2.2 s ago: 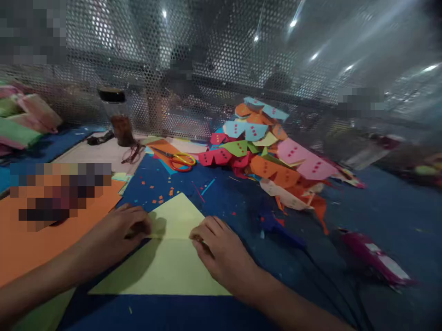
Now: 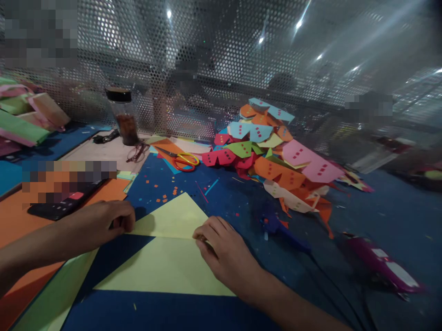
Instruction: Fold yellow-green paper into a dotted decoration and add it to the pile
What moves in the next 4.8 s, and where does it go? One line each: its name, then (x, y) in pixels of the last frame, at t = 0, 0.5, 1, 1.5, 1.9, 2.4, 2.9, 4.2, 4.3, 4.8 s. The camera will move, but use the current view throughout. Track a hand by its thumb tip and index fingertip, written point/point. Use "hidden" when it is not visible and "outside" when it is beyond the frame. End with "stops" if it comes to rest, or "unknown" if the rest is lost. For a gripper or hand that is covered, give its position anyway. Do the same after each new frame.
left hand: (121, 225)/(127, 231) (118, 224)/(122, 230) (121, 218)/(126, 223) (159, 232)/(162, 238) (161, 234)/(164, 236) (161, 235)/(164, 237) (164, 233)/(160, 237) (159, 229)/(145, 236) (159, 229)/(145, 236) (153, 227)/(146, 231)
right hand: (200, 240)/(194, 241) (200, 240)/(194, 241) (200, 240)/(194, 241) (199, 238)/(197, 238) (197, 237)/(198, 238) (198, 234)/(200, 239) (196, 238)/(199, 239) (199, 236)/(205, 238) stops

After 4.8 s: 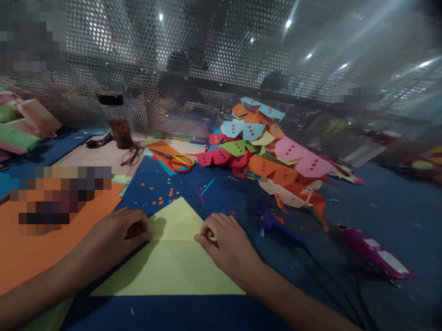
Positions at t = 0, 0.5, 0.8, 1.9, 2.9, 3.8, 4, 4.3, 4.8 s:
left hand: (150, 230)/(143, 234) (144, 229)/(140, 234) (138, 228)/(133, 233) (131, 232)/(139, 242) (155, 239)/(163, 242) (164, 250)/(178, 244) (165, 251)/(178, 245) (172, 252)/(180, 246) (181, 262)/(184, 247)

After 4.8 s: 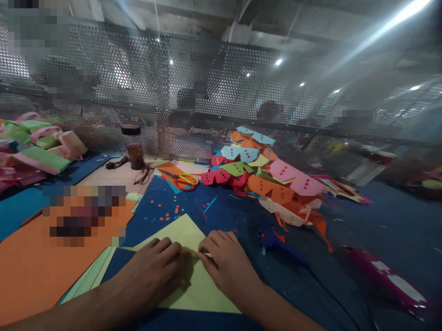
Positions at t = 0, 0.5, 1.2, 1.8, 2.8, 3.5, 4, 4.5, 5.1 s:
left hand: (184, 279)/(187, 263) (186, 283)/(192, 260) (187, 284)/(190, 260) (186, 281)/(192, 258) stops
right hand: (201, 253)/(200, 255) (198, 254)/(199, 255) (199, 254)/(200, 256) (200, 254)/(202, 257) (206, 252)/(205, 257) (209, 253)/(207, 257) (212, 253)/(209, 257) (213, 253)/(210, 258) (216, 253)/(213, 257)

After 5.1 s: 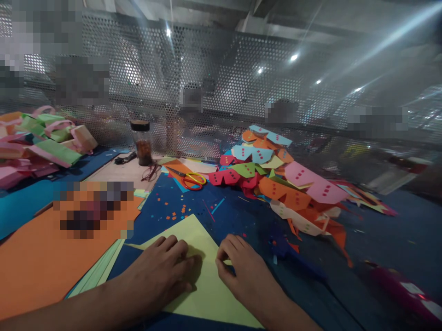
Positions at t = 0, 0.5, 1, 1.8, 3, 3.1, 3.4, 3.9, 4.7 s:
right hand: (223, 258)/(220, 263) (224, 257)/(222, 262) (225, 257)/(223, 263) (231, 256)/(228, 262) (242, 258)/(237, 263) (243, 258)/(237, 263) (244, 258)/(239, 264) (247, 258)/(242, 264) (252, 258)/(246, 265)

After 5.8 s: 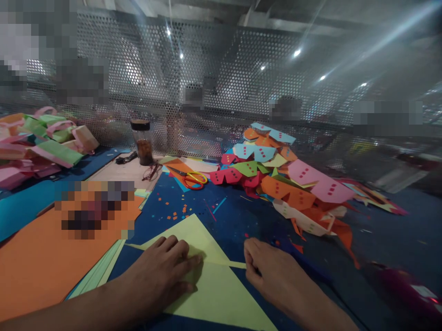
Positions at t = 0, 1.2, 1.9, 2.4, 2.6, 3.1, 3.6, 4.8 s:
left hand: (190, 286)/(204, 261) (182, 254)/(181, 260) (182, 255)/(178, 263) (176, 256)/(174, 264) (175, 254)/(173, 263) (172, 252)/(162, 261) (167, 250)/(156, 257) (159, 246)/(146, 249)
right hand: (256, 257)/(251, 264) (217, 260)/(218, 265) (213, 261)/(216, 265) (213, 264)/(217, 265) (212, 265)/(216, 269) (212, 263)/(217, 266) (212, 261)/(218, 264) (212, 260)/(220, 264)

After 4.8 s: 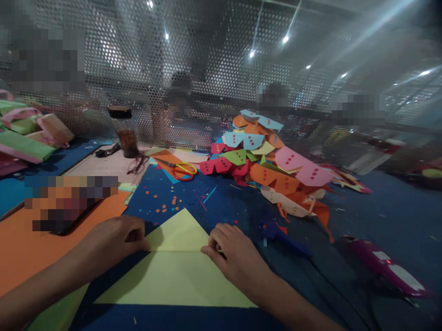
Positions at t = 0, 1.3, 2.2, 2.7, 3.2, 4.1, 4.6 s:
left hand: (148, 239)/(135, 244) (141, 237)/(135, 243) (157, 247)/(163, 252) (159, 247)/(165, 251) (159, 252)/(170, 254) (155, 258)/(182, 250) (162, 262)/(184, 253)
right hand: (204, 248)/(211, 251) (204, 248)/(211, 249) (205, 247)/(210, 248) (203, 248)/(206, 250) (204, 249)/(206, 255) (198, 259)/(190, 249) (197, 261)/(190, 252)

